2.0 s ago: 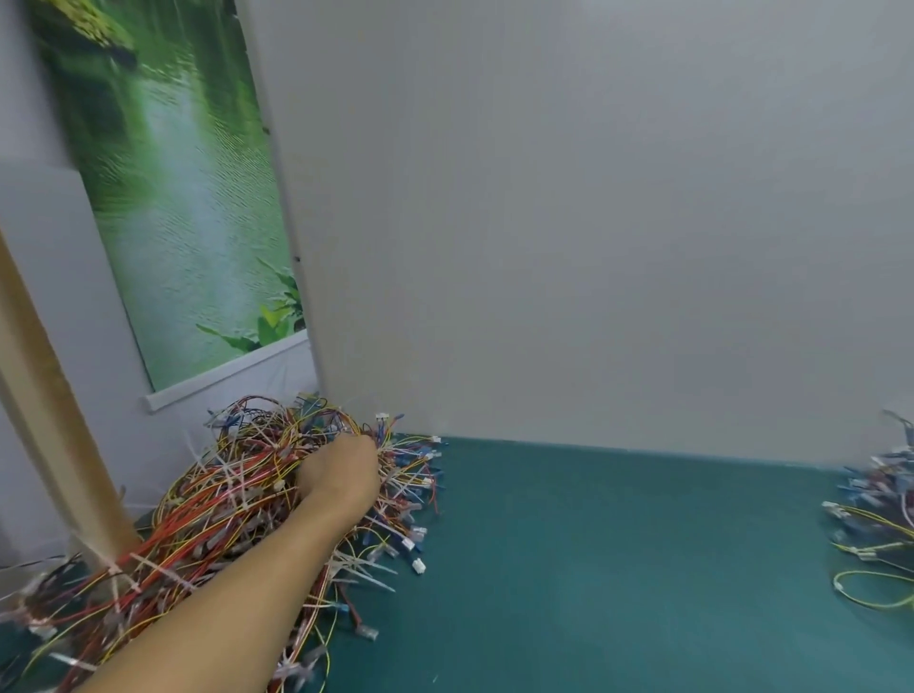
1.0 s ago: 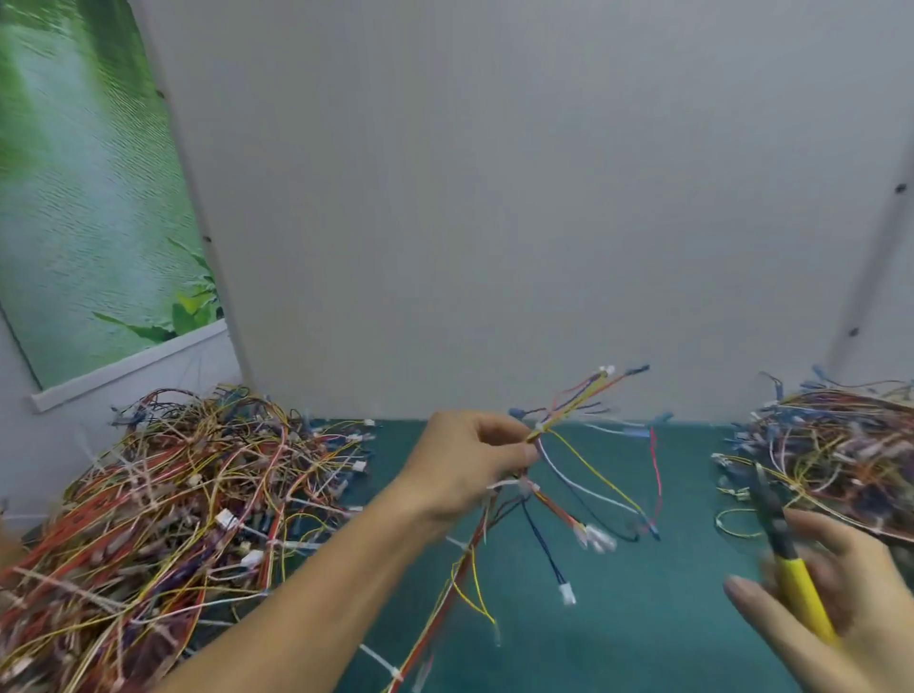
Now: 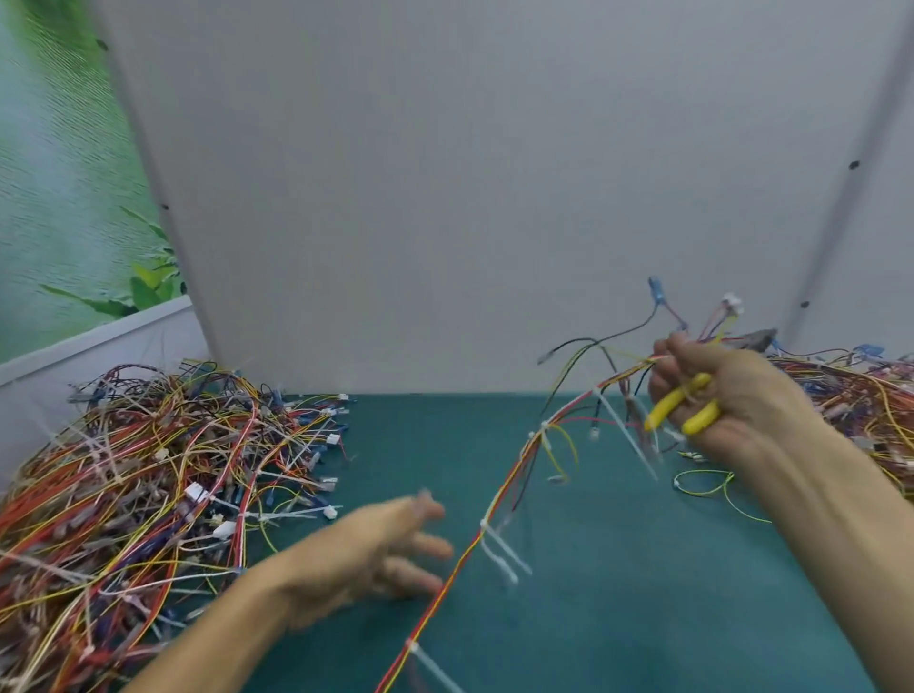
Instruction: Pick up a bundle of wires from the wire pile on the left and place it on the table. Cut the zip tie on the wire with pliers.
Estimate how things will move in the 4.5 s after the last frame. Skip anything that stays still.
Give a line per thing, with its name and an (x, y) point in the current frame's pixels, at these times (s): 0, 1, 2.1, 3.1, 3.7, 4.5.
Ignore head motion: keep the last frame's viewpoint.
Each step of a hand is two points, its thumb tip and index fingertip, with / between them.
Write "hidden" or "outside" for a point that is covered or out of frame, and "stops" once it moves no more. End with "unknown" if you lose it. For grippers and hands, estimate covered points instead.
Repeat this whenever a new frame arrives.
multicolored wire harness: (517, 472) (543, 482) (518, 567) (533, 607) (515, 597) (501, 521)
yellow-handled cutting pliers: (707, 383) (781, 438) (549, 509) (561, 504) (548, 478) (540, 554)
left hand: (437, 491)/(448, 512) (357, 478)/(357, 496) (405, 550)/(364, 518) (388, 543)/(375, 514) (346, 533)/(339, 464) (205, 575)/(223, 513)
right hand: (661, 338)/(663, 341) (713, 430)/(720, 428) (567, 507)/(563, 507) (579, 517)/(581, 514) (536, 484)/(560, 491) (545, 559)/(556, 558)

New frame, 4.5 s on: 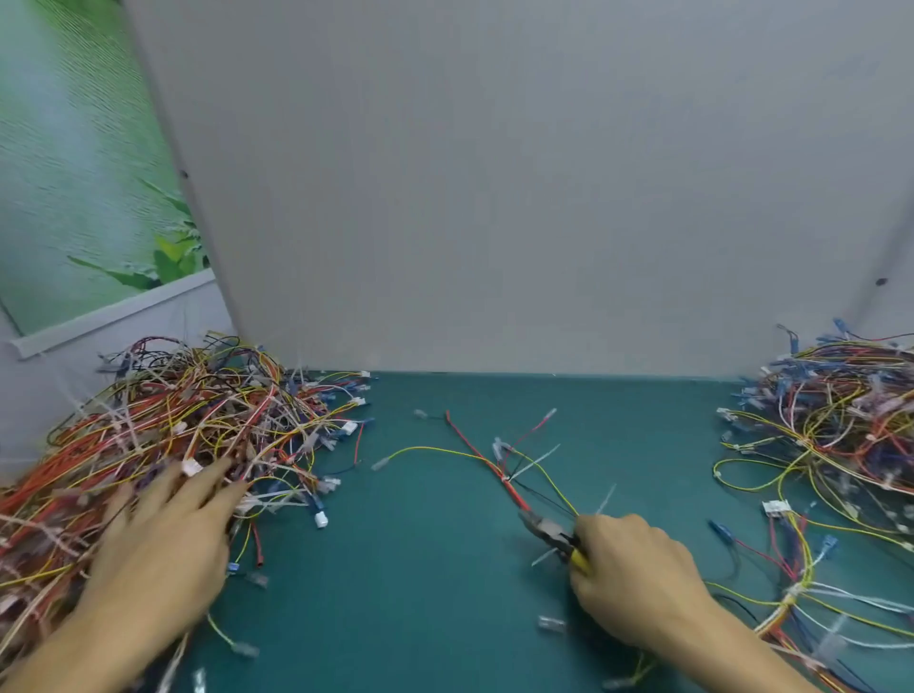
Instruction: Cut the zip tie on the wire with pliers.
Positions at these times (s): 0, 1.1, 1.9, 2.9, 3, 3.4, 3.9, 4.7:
multicolored wire harness: (526, 510) (547, 604) (571, 600) (533, 690) (532, 691) (562, 617) (585, 625) (522, 624)
yellow-handled cutting pliers: (567, 547) (546, 526) (768, 468) (704, 566) (705, 572) (736, 551) (751, 524) (780, 561)
left hand: (222, 550)/(240, 489) (429, 522)/(435, 501) (426, 534)/(437, 523) (433, 543)/(436, 529) (435, 535)/(433, 524) (436, 501)/(437, 511) (615, 577)/(606, 576) (699, 559)/(692, 560)
right hand: (573, 553)/(585, 553) (566, 535)/(565, 529) (778, 478)/(771, 478) (695, 609)/(702, 584) (693, 607)/(706, 585) (700, 561)/(746, 568) (707, 522)/(730, 525) (784, 569)/(760, 538)

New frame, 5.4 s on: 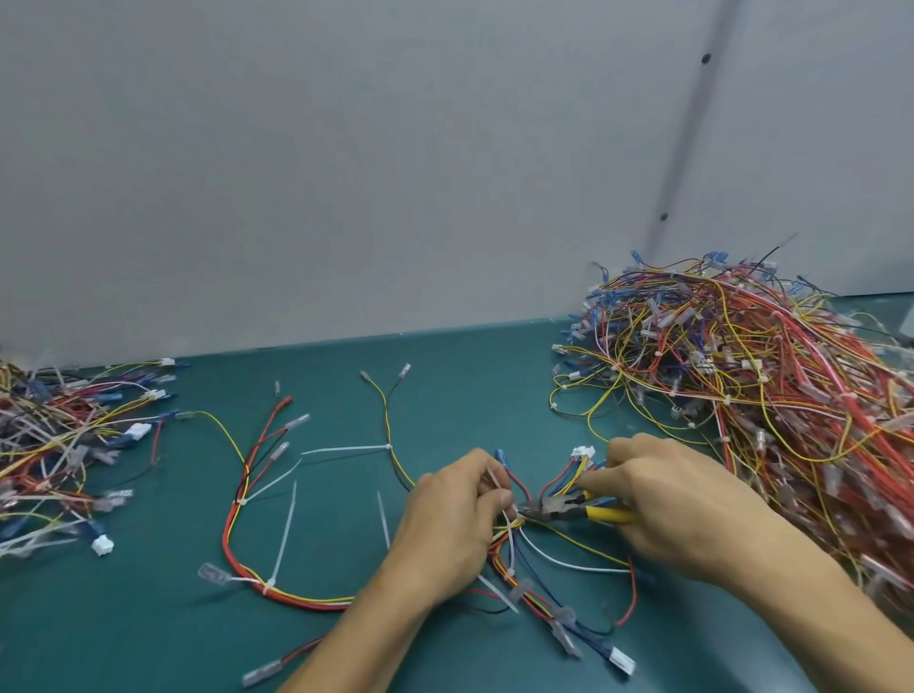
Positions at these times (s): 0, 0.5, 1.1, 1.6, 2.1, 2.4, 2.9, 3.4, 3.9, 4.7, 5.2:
multicolored wire harness: (343, 604) (347, 602) (354, 601) (398, 595) (312, 602) (310, 600) (313, 601) (316, 601) (316, 601) (451, 579) (466, 565)
yellow-handled cutting pliers: (586, 510) (582, 513) (583, 513) (574, 500) (597, 559) (590, 577) (588, 580) (582, 585) (583, 591) (539, 527) (538, 546)
white zip tie tails: (500, 490) (500, 489) (509, 474) (433, 415) (501, 531) (496, 515) (495, 512) (494, 511) (494, 509) (443, 493) (456, 513)
left hand: (504, 489)/(510, 497) (506, 485)/(510, 489) (520, 485)/(525, 507) (454, 444)/(463, 432) (524, 559)/(538, 543) (516, 536)/(529, 536) (517, 533)/(527, 536) (522, 534)/(528, 536) (523, 532)/(526, 536) (436, 557)/(451, 537) (467, 538)/(457, 555)
right hand: (601, 497)/(583, 491) (594, 501)/(581, 497) (604, 507)/(611, 509) (577, 496)/(556, 473) (617, 546)/(613, 539) (612, 565)/(608, 558) (591, 568)/(598, 564) (594, 582)/(601, 570) (603, 587)/(603, 578) (562, 510)/(542, 501) (598, 559)/(569, 544)

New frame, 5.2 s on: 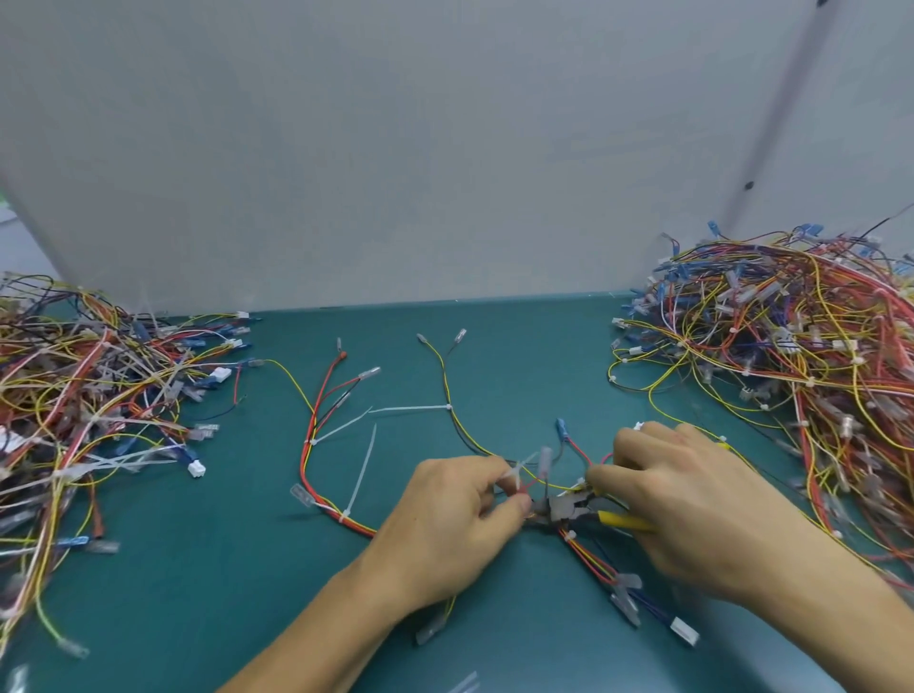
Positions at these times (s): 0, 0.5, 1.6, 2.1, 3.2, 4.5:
multicolored wire harness: (526, 517) (485, 535) (456, 541) (456, 541) (453, 549) (448, 553)
yellow-handled cutting pliers: (594, 510) (588, 511) (593, 480) (567, 394) (532, 533) (543, 488)
white zip tie tails: (517, 469) (503, 451) (463, 437) (400, 413) (443, 474) (383, 404)
left hand: (527, 493)/(517, 508) (517, 481)/(495, 504) (474, 422)/(474, 472) (445, 440)/(422, 449) (469, 514)/(451, 523) (400, 426)/(384, 436)
right hand: (656, 528)/(626, 511) (634, 524)/(616, 514) (609, 505)/(594, 486) (591, 453)/(551, 393) (591, 530)/(581, 514) (556, 500)/(574, 495)

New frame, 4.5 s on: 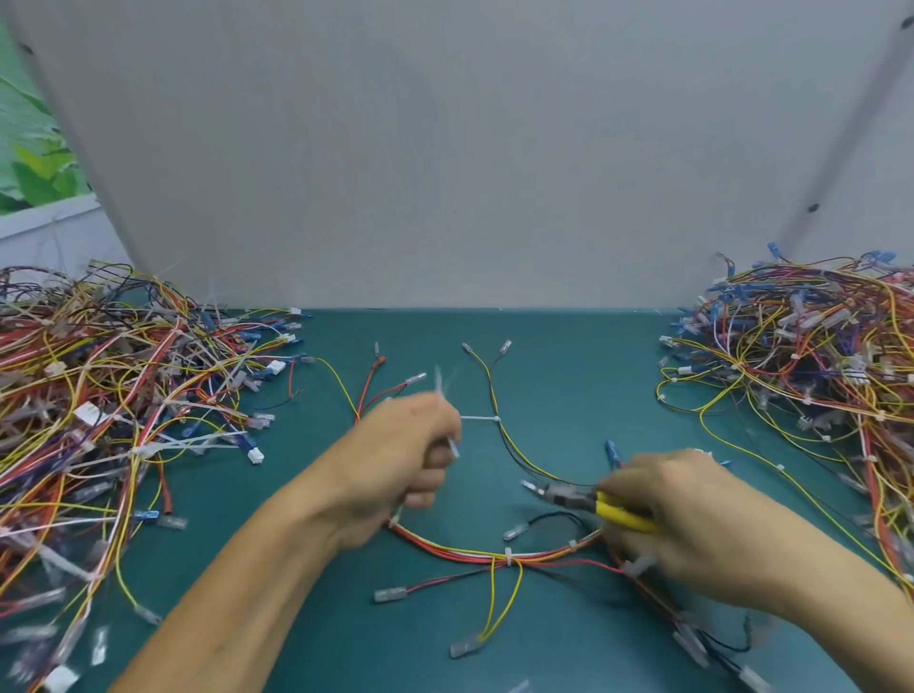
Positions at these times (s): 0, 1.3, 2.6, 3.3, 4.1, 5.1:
multicolored wire harness: (504, 559) (442, 551) (501, 608) (468, 591) (385, 560) (377, 557)
yellow-handled cutting pliers: (596, 503) (445, 534) (503, 569) (438, 513) (398, 522) (382, 521)
white zip tie tails: (444, 407) (399, 434) (327, 369) (388, 432) (353, 424) (349, 423)
left hand: (458, 430)/(446, 438) (417, 469)/(413, 477) (345, 400)/(343, 399) (396, 456)/(378, 475) (389, 458)/(370, 467) (388, 461)/(363, 468)
right hand: (609, 516)/(627, 513) (453, 544)/(478, 541) (524, 575)/(524, 556) (436, 520)/(475, 523) (392, 535)/(439, 528) (395, 528)/(410, 529)

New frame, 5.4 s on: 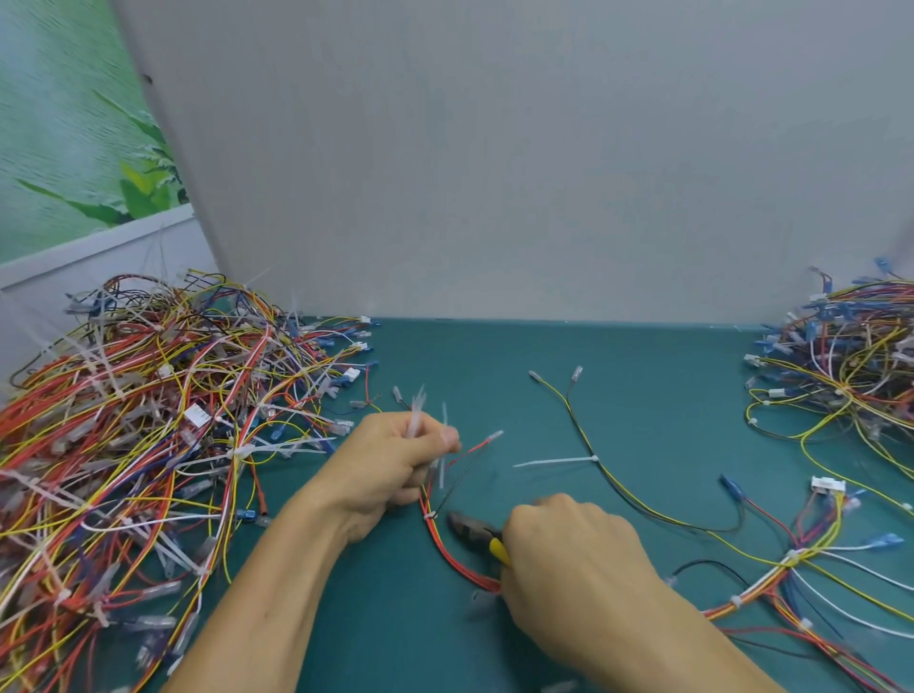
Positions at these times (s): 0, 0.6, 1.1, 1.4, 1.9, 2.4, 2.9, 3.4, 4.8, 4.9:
multicolored wire harness: (486, 583) (486, 583) (665, 620) (663, 620) (662, 620) (660, 622) (656, 623) (684, 628) (644, 434) (645, 415)
yellow-handled cutting pliers: (491, 542) (664, 481) (648, 493) (648, 484) (639, 486) (631, 487) (624, 489) (741, 443) (879, 350) (886, 347)
white zip tie tails: (424, 417) (588, 438) (570, 429) (559, 426) (557, 425) (556, 422) (556, 423) (649, 378) hidden hidden
left hand: (454, 433)/(448, 451) (583, 458)/(560, 467) (579, 433)/(565, 456) (574, 429)/(547, 454) (575, 431)/(543, 455) (576, 432)/(544, 457) (574, 434)/(547, 457) (631, 403)/(647, 444) (472, 369)/(483, 348) (476, 361)/(482, 339)
right hand: (496, 558)/(534, 555) (672, 479)/(673, 477) (654, 491)/(666, 496) (644, 494)/(669, 481) unknown

